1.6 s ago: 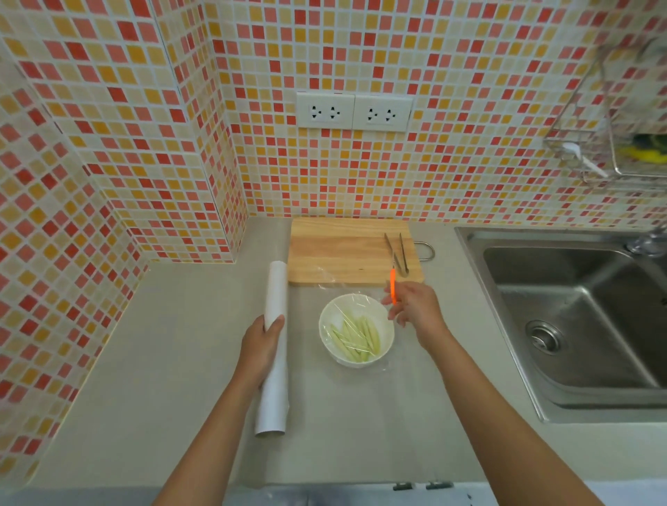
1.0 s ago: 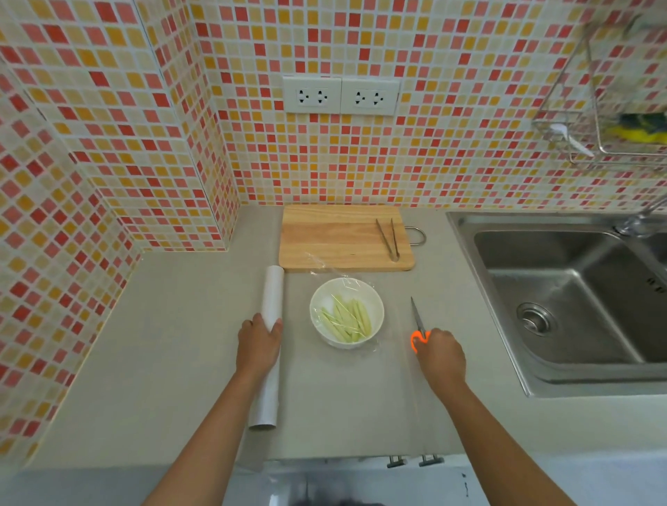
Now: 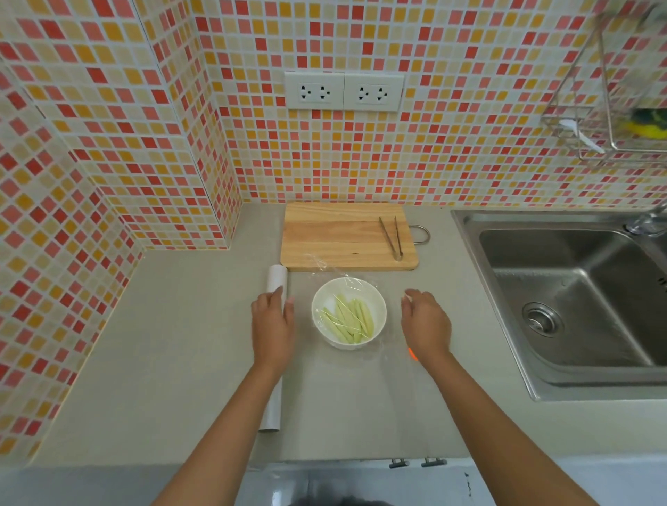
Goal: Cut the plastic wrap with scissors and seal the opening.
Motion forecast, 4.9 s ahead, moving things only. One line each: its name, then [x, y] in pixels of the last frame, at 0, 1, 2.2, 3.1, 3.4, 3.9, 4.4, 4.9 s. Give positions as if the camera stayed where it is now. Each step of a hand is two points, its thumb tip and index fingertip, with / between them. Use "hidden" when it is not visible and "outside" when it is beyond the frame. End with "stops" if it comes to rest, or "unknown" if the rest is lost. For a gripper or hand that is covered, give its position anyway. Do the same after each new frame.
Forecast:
white plastic wrap roll: [274, 344] [212, 346] stops
clear plastic wrap sheet: [348, 306] [353, 319] stops
left hand: [286, 298]/[280, 291] [321, 302]/[322, 310] [308, 305]/[319, 308] [327, 291]/[324, 281] [332, 289]/[323, 277] [327, 287]/[322, 274] [314, 283]/[316, 275] [329, 287]/[326, 278]
right hand: [408, 298]/[409, 291] [377, 286]/[374, 278] [384, 292]/[378, 284] [390, 298]/[381, 291] [387, 281]/[382, 273] [385, 292]/[375, 285] [388, 280]/[377, 279] [369, 277]/[366, 289]

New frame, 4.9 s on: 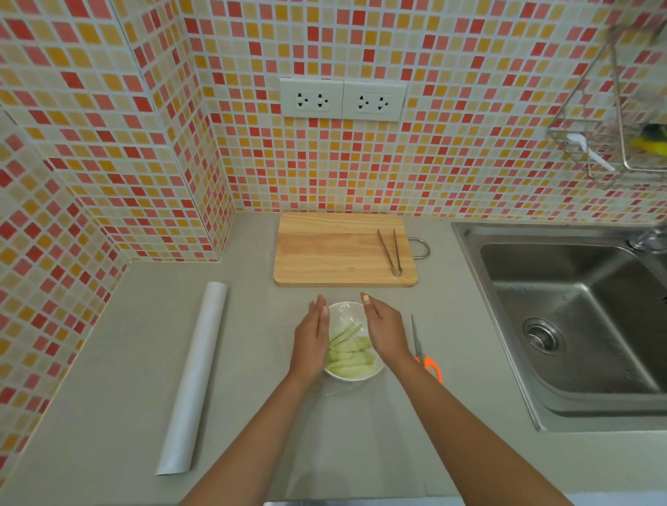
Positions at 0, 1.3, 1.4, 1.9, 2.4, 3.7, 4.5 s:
left hand: [324, 308]/[321, 296] [316, 306]/[323, 301] [320, 307]/[327, 300] [318, 307]/[328, 316] [321, 313]/[322, 323] [318, 300]/[323, 289] [315, 302]/[319, 292]
right hand: [366, 298]/[363, 309] [371, 290]/[359, 292] [364, 295]/[353, 297] [363, 301]/[351, 305] [366, 303]/[354, 302] [376, 304]/[361, 316] [354, 305]/[358, 312]

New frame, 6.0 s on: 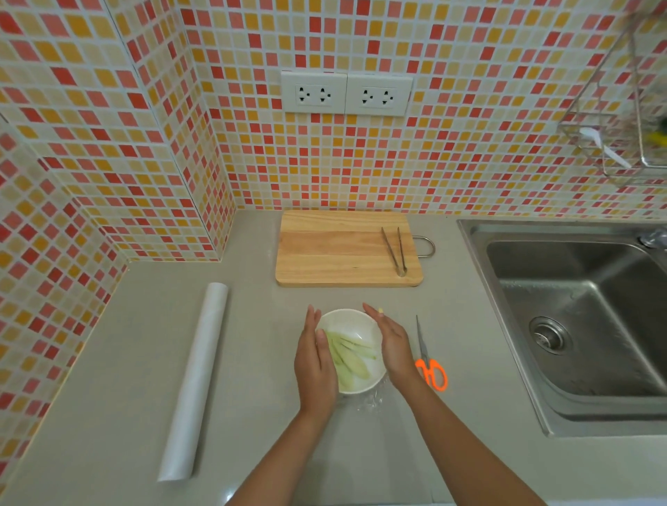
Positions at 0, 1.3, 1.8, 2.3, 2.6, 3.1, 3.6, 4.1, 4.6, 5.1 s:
clear plastic wrap sheet: [352, 353] [356, 353] [355, 354] [353, 350] [350, 349] [352, 349] [348, 348] [349, 350] [345, 342] [343, 343]
left hand: [317, 330]/[311, 307] [319, 326]/[315, 303] [319, 328]/[316, 305] [315, 312]/[316, 293] [298, 316]/[305, 300] [300, 316]/[313, 305] [283, 311]/[286, 296] [300, 317]/[301, 300] [302, 314]/[309, 301] [296, 327]/[300, 319]
right hand: [375, 312]/[360, 306] [381, 320]/[392, 333] [380, 303]/[365, 298] [385, 313]/[371, 307] [376, 300]/[362, 298] [380, 301]/[364, 303] [383, 296]/[371, 296] [383, 316]/[366, 315] [363, 299]/[350, 301] [374, 305]/[361, 308]

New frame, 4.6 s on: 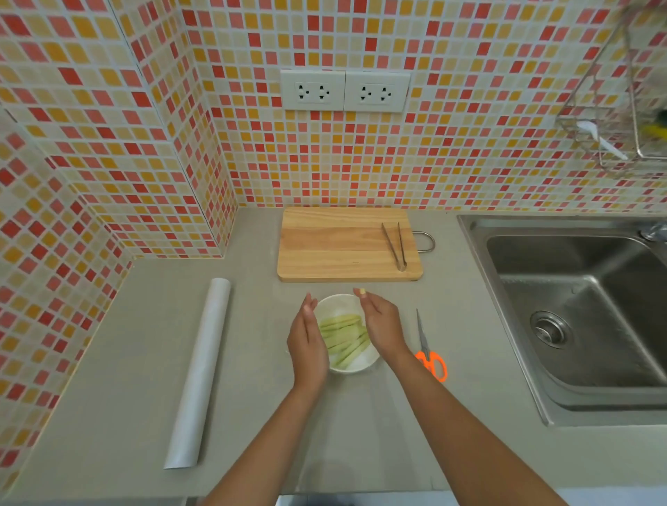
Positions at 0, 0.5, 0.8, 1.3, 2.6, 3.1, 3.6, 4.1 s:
left hand: [304, 307]/[310, 294] [298, 320]/[302, 313] [306, 334]/[309, 339] [276, 307]/[290, 317] [306, 314]/[310, 311] [294, 301]/[297, 292] [300, 294]/[300, 286] [306, 313]/[315, 321]
right hand: [363, 292]/[351, 294] [374, 298]/[361, 301] [372, 299]/[360, 302] [373, 298]/[367, 318] [372, 299]/[358, 307] [377, 288]/[369, 301] [382, 298]/[376, 325] [374, 295]/[370, 321]

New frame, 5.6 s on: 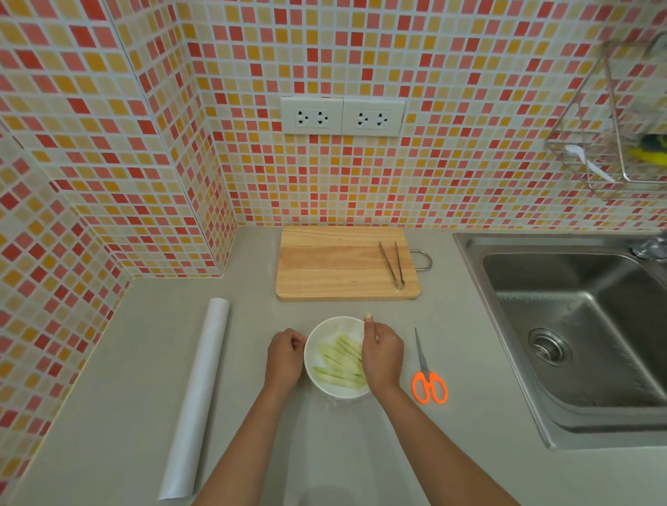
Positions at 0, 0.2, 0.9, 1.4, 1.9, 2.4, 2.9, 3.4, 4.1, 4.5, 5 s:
left hand: [296, 347]/[306, 346] [295, 345]/[305, 348] [306, 319]/[318, 309] [295, 373]/[304, 378] [301, 350]/[313, 361] [299, 335]/[311, 361] [297, 351]/[301, 350] [307, 342]/[303, 327] [300, 320]/[304, 309] [340, 353]/[314, 318] [292, 335]/[305, 320]
right hand: [372, 318]/[365, 343] [373, 318]/[367, 345] [379, 333]/[362, 334] [362, 312]/[369, 339] [378, 322]/[364, 337] [373, 312]/[359, 326] [375, 320]/[366, 336] [367, 316]/[355, 315] [371, 316]/[361, 312] [375, 325]/[358, 323] [367, 327]/[363, 324]

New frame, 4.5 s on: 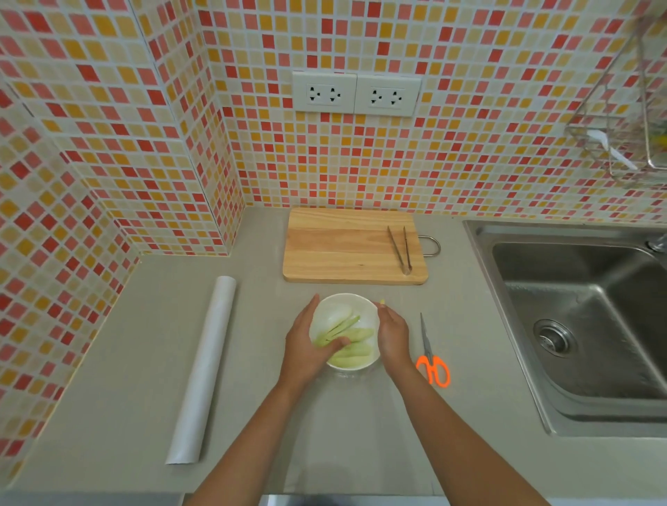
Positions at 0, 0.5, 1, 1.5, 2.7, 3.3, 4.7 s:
white bowl of green vegetable strips: [347, 332] [348, 334] [347, 333] [346, 334] [353, 345] [347, 341] [350, 340]
clear plastic wrap sheet: [347, 332] [348, 334] [347, 333] [346, 334] [353, 345] [347, 341] [350, 340]
left hand: [345, 333]/[320, 298] [298, 314]/[311, 299] [292, 314]/[298, 298] [306, 316]/[303, 298] [288, 331]/[291, 313] [295, 316]/[292, 300] [299, 320]/[300, 306]
right hand: [380, 308]/[363, 305] [373, 309]/[368, 306] [407, 293]/[379, 295] [376, 283]/[345, 297] [402, 297]/[371, 312] [390, 303]/[354, 317] [381, 298]/[353, 312]

